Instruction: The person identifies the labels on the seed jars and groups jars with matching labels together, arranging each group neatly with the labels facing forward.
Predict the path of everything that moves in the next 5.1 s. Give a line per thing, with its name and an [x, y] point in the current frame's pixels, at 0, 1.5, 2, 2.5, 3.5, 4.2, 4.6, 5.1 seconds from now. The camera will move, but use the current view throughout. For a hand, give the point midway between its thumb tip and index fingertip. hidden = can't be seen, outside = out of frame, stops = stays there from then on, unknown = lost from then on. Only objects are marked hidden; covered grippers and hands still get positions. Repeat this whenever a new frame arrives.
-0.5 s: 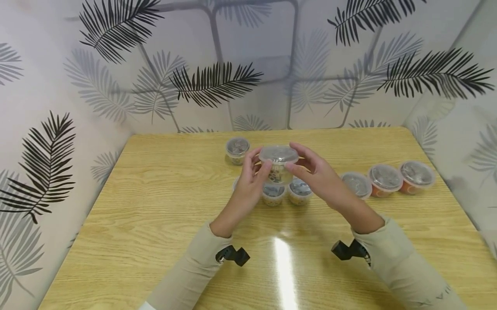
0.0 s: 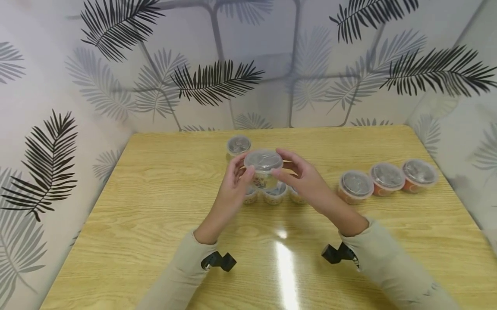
clear lidded seed jar: [263, 168] [207, 185] [203, 185] [195, 193] stops
clear lidded seed jar: [239, 148] [239, 148] [239, 148] [239, 148] [239, 148] [241, 149] [241, 136] [255, 138]
left hand: [252, 160] [195, 182] [196, 185] [193, 179] [229, 144] [234, 143] [234, 132] [243, 136]
right hand: [274, 160] [210, 180] [210, 184] [213, 181] [248, 144] [244, 149] [247, 136] [263, 135]

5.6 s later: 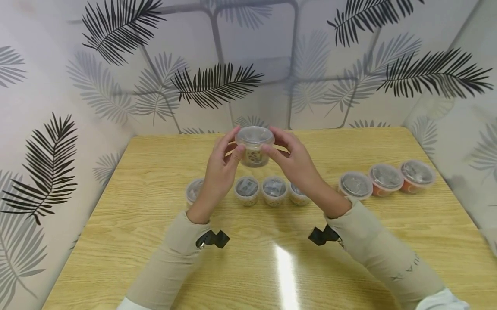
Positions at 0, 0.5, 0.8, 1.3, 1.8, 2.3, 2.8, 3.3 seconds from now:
clear lidded seed jar: [255, 146] [253, 151] [246, 150] [218, 156] [188, 166] [171, 176] [164, 185] [168, 190]
left hand: [243, 138] [240, 142] [235, 144] [210, 150] [181, 161] [166, 171] [160, 177] [165, 184]
right hand: [266, 138] [264, 142] [256, 145] [230, 151] [201, 161] [184, 171] [176, 179] [180, 188]

